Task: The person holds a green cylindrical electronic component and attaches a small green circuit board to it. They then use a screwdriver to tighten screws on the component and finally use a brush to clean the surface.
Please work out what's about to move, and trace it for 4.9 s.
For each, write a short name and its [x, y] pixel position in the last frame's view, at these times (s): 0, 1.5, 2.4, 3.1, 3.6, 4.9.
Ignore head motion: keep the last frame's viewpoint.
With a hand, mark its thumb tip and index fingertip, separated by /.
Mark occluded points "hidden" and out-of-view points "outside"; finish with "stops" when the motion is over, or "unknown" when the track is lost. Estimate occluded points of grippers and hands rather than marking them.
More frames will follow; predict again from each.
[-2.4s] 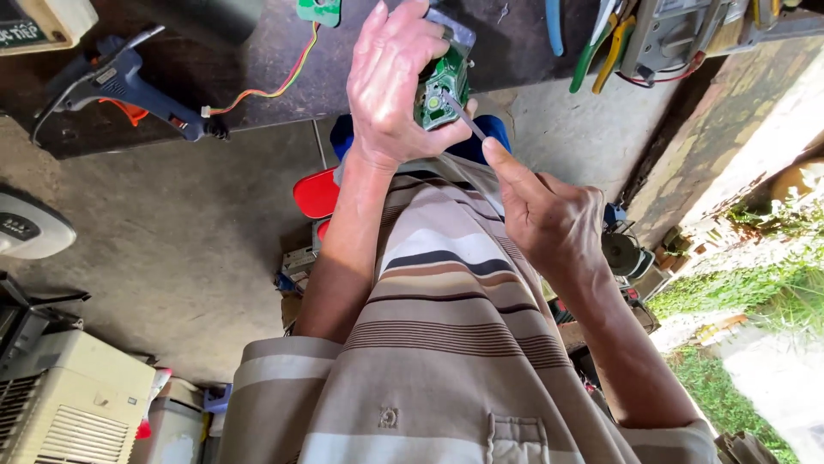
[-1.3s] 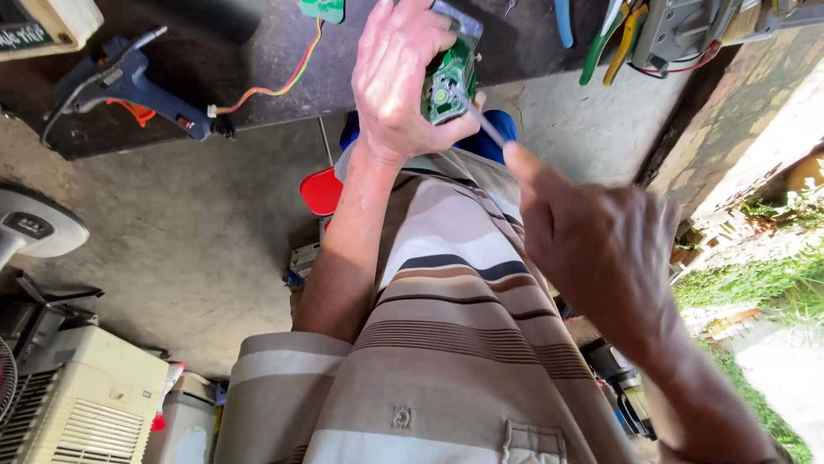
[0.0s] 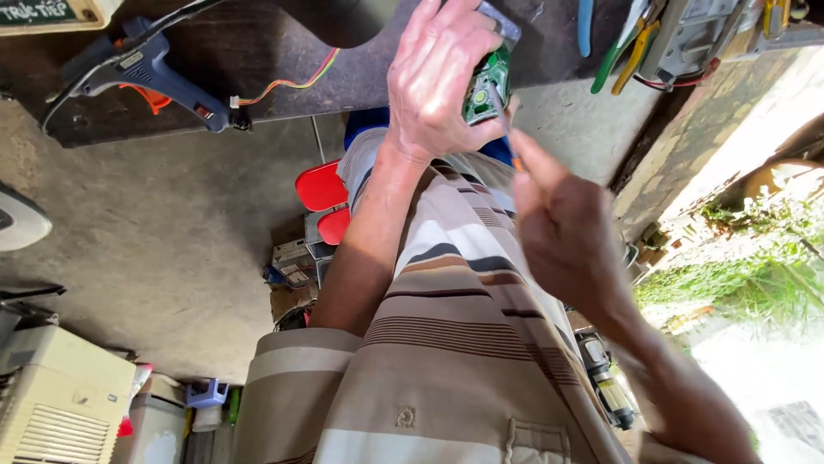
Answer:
green cylindrical plastic housing: [488, 80] [508, 71] [520, 81] [508, 83] [510, 77] [516, 69]
thin metal file with orange handle: [507, 129] [511, 147] [505, 155] [498, 140] [504, 155] [511, 143]
left hand: [506, 84]/[495, 43] [539, 88]/[507, 43] [545, 88]/[520, 51] [539, 84]/[514, 50] [533, 81]/[511, 44] [546, 79]/[516, 39]
right hand: [524, 177]/[516, 137] [528, 200]/[527, 171] [516, 205]/[521, 177] [515, 189]/[512, 156] [516, 205]/[521, 177] [524, 198]/[525, 172]

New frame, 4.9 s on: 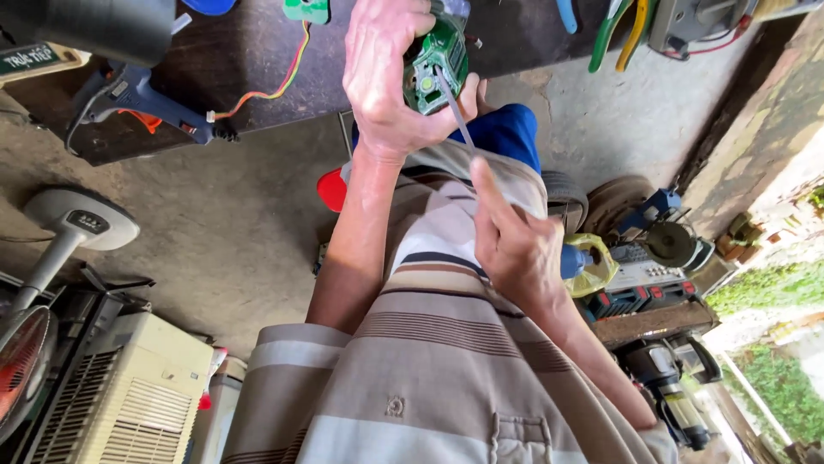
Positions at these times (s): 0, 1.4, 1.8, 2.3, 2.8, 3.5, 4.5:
green cylindrical plastic housing: [436, 63] [431, 63] [425, 74] [418, 73] [400, 87] [456, 164] [455, 198]
thin metal file with orange handle: [467, 139] [468, 134] [482, 142] [460, 122] [508, 171] [546, 209] [511, 134]
left hand: [473, 70]/[428, 32] [467, 75]/[427, 32] [461, 81]/[423, 39] [445, 77]/[413, 40] [430, 76]/[409, 40] [461, 196]/[434, 117] [434, 188]/[435, 161]
right hand: [490, 197]/[480, 170] [496, 183]/[480, 156] [510, 186]/[494, 156] [486, 172]/[481, 192] [487, 97]/[475, 137] [554, 247]/[553, 231] [546, 160]/[545, 148]

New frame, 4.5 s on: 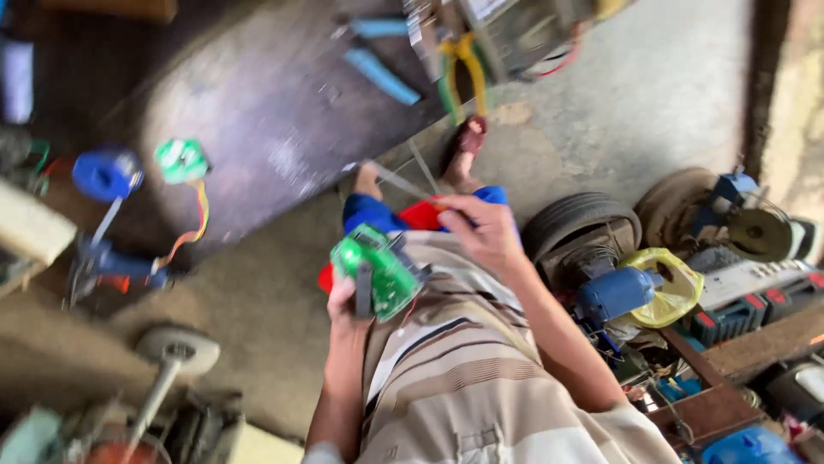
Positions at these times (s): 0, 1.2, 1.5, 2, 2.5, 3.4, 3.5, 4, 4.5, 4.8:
green cylindrical plastic housing: [377, 272] [351, 278] [337, 282] [313, 287] [319, 290] [239, 314] [229, 319] [214, 315] [190, 330] [181, 322]
thin metal file with orange handle: [418, 196] [452, 117] outside [319, 42] stops
paintbrush with wooden handle: outside outside outside outside outside [206, 80] [180, 83] [402, 181] [238, 167] [336, 181]
left hand: [350, 269]/[348, 243] [346, 303]/[320, 227] [328, 303]/[305, 238] [305, 306]/[280, 247] [315, 310]/[289, 251] [232, 337]/[213, 282] [220, 339]/[204, 286] [204, 338]/[190, 282] [188, 359]/[162, 300] [186, 353]/[149, 287]
right hand: [447, 213]/[441, 203] [466, 155]/[470, 160] [364, 21]/[384, 44] outside outside [208, 84]/[206, 85] [174, 87]/[183, 88] [396, 184]/[386, 185] [243, 167]/[246, 170] [333, 181]/[329, 177]

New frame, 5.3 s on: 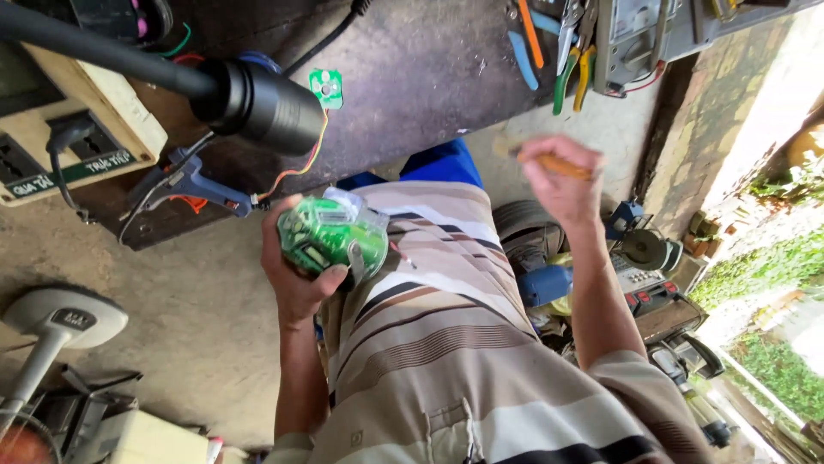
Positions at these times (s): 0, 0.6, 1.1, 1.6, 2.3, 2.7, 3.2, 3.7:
green cylindrical plastic housing: [333, 237] [379, 199] [421, 149] [451, 131] [549, 189] [565, 200] [573, 175] [477, 126]
paintbrush with wooden handle: [543, 159] [580, 140] [576, 201] [528, 186] [755, 234] [760, 248] [756, 225] hidden
left hand: [347, 266]/[291, 198] [399, 232]/[350, 169] [441, 182]/[405, 136] [477, 167]/[434, 115] [530, 212]/[568, 163] [545, 219]/[590, 176] [558, 201]/[591, 150] [489, 155]/[465, 110]
right hand: [517, 152]/[516, 156] [557, 138]/[552, 137] [560, 180]/[554, 176] [476, 172]/[458, 146] [708, 237]/[661, 232] [664, 216]/[645, 231] [672, 197]/[653, 217] [702, 6]/[721, 44]

